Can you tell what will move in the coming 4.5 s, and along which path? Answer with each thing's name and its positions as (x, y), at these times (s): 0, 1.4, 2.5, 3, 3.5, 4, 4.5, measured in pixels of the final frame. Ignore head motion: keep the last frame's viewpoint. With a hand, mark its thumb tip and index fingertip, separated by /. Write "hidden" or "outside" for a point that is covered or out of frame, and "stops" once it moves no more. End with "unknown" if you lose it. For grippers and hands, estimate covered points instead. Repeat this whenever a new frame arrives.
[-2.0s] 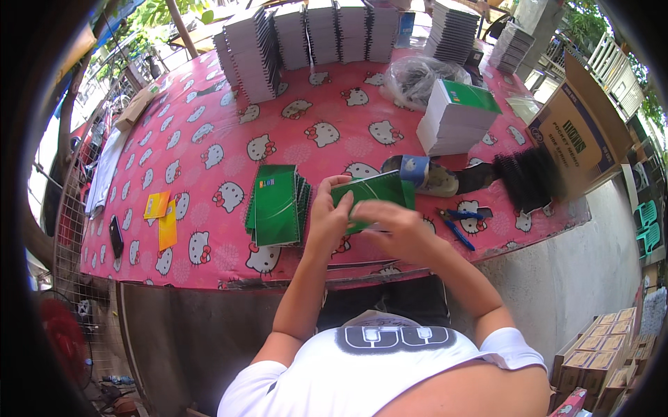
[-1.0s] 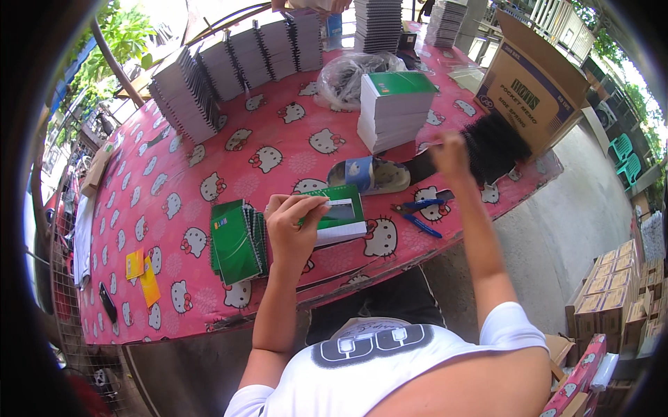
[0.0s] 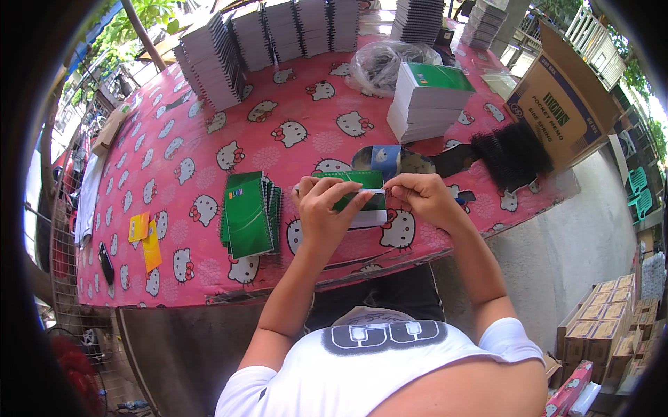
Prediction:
green pocket notebook: (360, 198) (369, 196) (356, 196) (340, 191) (346, 195) (248, 211) (239, 201)
blue slide sandal: (392, 163) (423, 172) (403, 157) (403, 163) stops
blue-handled cutting pliers: (459, 202) (459, 202) (459, 202) (427, 217) (364, 246) (428, 213) (436, 221)
black spiral binding coil: (395, 191) (394, 195) (369, 180) (359, 190) (362, 193) (227, 207) (218, 205)
left hand: (368, 196)/(356, 187) (373, 197)/(362, 183) (335, 188)/(326, 175) (357, 219)/(349, 213) (349, 223)/(348, 216) (228, 223)/(218, 229) (277, 228)/(259, 209)
right hand: (392, 196)/(385, 188) (420, 174)/(419, 154) (428, 170)/(429, 147) (431, 224)/(443, 200) (376, 246)/(372, 235) (426, 209)/(434, 189) (364, 177)/(360, 169)

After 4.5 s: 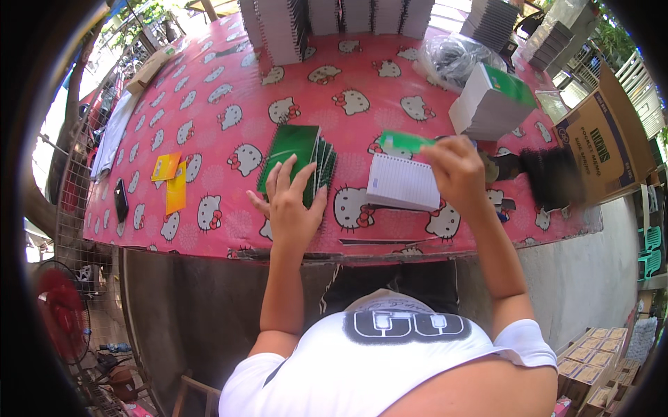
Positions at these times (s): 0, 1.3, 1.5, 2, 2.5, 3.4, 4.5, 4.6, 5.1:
green pocket notebook: (405, 169) (409, 171) (422, 176) (407, 175) (413, 183) (420, 178) stops
black spiral binding coil: hidden hidden hidden hidden (512, 159) (442, 178) stops
left hand: (326, 192)/(310, 169) (381, 163)/(378, 154) (382, 171)/(383, 151) (385, 180)/(391, 148) (416, 179)/(414, 174) (433, 181)/(427, 173) (426, 177)/(425, 169) (424, 179)/(423, 174) (422, 181)/(423, 177)
right hand: (427, 161)/(424, 152) (410, 195)/(405, 173) (445, 181)/(462, 151) (414, 186)/(425, 171) (497, 161)/(507, 151) (446, 176)/(447, 174) (438, 184)/(447, 169) (435, 184)/(447, 169) (438, 185)/(446, 176)

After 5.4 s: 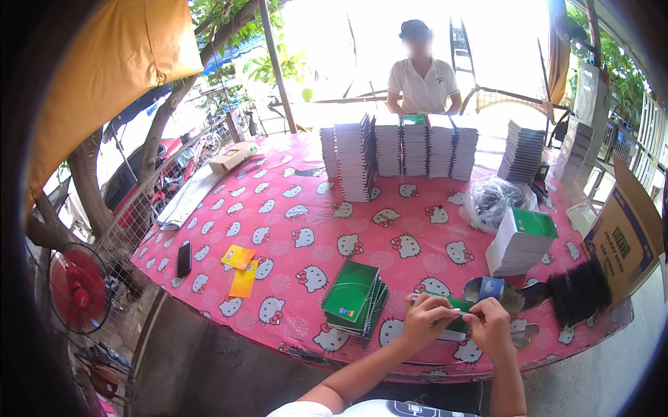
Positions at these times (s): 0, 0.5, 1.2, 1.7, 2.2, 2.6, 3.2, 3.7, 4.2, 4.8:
green pocket notebook: (456, 316) (457, 315) (450, 311) (443, 311) (441, 313) (444, 310) (446, 313) (446, 315) (440, 321) (352, 290)
blue slide sandal: (494, 293) (496, 293) (497, 302) (473, 287) (457, 281) (498, 298) (502, 305) stops
black spiral binding coil: (471, 315) (470, 316) (458, 311) (448, 302) (449, 301) (453, 300) (442, 319) (441, 323) (444, 331) (369, 293)
left hand: (453, 316)/(454, 313) (458, 320)/(457, 301) (453, 315)/(451, 300) (435, 306)/(429, 290) (416, 297)/(419, 281) (419, 298)/(420, 285) (434, 324)/(434, 312) (430, 329)/(433, 316) (431, 337)/(434, 332) (356, 264)/(363, 257)
right hand: (467, 316)/(473, 314) (492, 312)/(506, 282) (494, 301)/(495, 288) (478, 299)/(478, 285) (463, 296)/(460, 277) (502, 315)/(513, 301) (448, 329)/(456, 316) (441, 329)/(452, 316) (455, 333)/(448, 326) (425, 326)/(416, 315)

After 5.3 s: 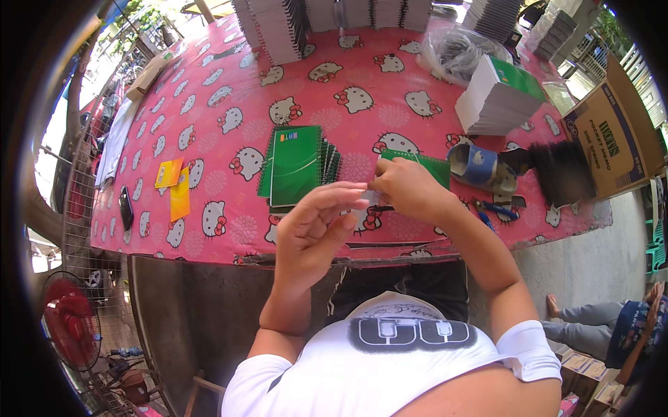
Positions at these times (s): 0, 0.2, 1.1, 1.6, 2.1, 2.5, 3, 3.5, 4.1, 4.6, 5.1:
green pocket notebook: (417, 175) (418, 172) (406, 179) (410, 180) (420, 184) (421, 186) (419, 184) (426, 182) (427, 184) stops
black spiral binding coil: hidden hidden hidden hidden hidden (543, 160) (537, 152) (473, 182) (457, 182) (451, 181) (449, 188)
left hand: (352, 218)/(354, 190) (360, 220)/(364, 200) (382, 168)/(377, 152) (389, 187)/(392, 154) (418, 185)/(422, 174) (416, 180)/(418, 173) (417, 174)/(418, 168) (430, 180)/(422, 169) (429, 182)/(423, 170) (422, 183)/(428, 171) (420, 187)/(426, 176)
right hand: (384, 202)/(375, 191) (384, 200)/(376, 192) (428, 183)/(434, 160) (415, 186)/(426, 174) (423, 191)/(432, 178) (531, 168)/(538, 169) (533, 155)/(536, 149) (465, 187)/(468, 173) (455, 190)/(456, 183) (443, 183)/(451, 176) (455, 177)/(460, 170)

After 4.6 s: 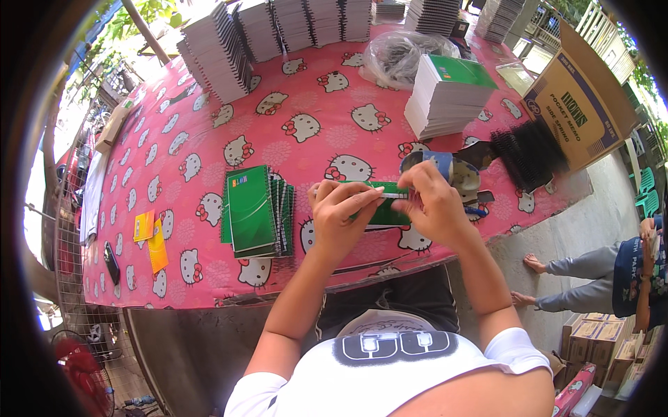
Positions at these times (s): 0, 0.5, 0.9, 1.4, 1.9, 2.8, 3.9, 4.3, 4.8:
green pocket notebook: (383, 202) (381, 207) (384, 204) (384, 204) (376, 206) (366, 198) (357, 191) (338, 186) (244, 203)
blue slide sandal: (441, 170) (441, 170) (435, 169) (464, 157) (410, 165) (426, 165) stops
blue-handled cutting pliers: (475, 213) (475, 213) (475, 213) (475, 213) (475, 213) (458, 213) (386, 234) (374, 242) (458, 212)
black spiral binding coil: (405, 195) (404, 203) (409, 202) (407, 202) (392, 197) (384, 201) (362, 184) (342, 172) (221, 207)
left hand: (376, 202)/(378, 190) (375, 206)/(377, 196) (388, 203)/(382, 185) (385, 204)/(376, 187) (352, 193)/(341, 173) (377, 228)/(371, 224) (348, 218)/(345, 213) (312, 224)/(300, 232) (220, 225)/(208, 226)
right hand: (396, 199)/(403, 190) (409, 189)/(414, 181) (452, 193)/(458, 171) (439, 175)/(437, 154) (410, 174)/(408, 160) (451, 224)/(469, 197) (383, 248)/(388, 212) (391, 242)/(383, 229) (389, 231)/(389, 199)

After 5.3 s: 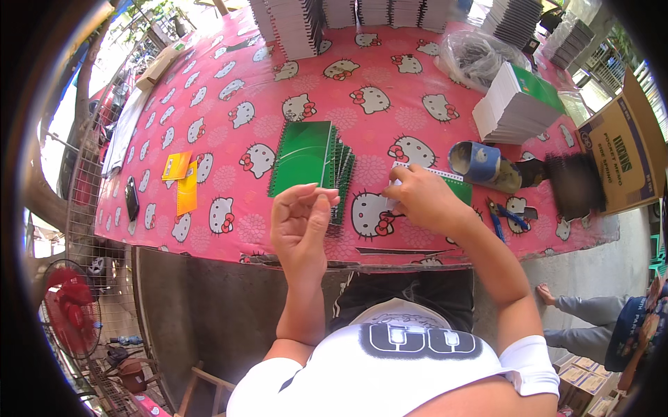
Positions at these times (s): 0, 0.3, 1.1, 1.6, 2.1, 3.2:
green pocket notebook: (438, 191) (439, 190) (446, 188) (443, 192) (452, 192) (485, 193)
left hand: (318, 203)/(309, 186) (358, 205)/(356, 191) (412, 188)/(413, 163) (405, 196)/(409, 169) (435, 196)/(425, 168) (447, 196)/(439, 184)
right hand: (400, 209)/(388, 195) (401, 209)/(389, 195) (460, 200)/(470, 185) (435, 202)/(449, 191) (432, 196)/(441, 188) (479, 203)/(482, 192)

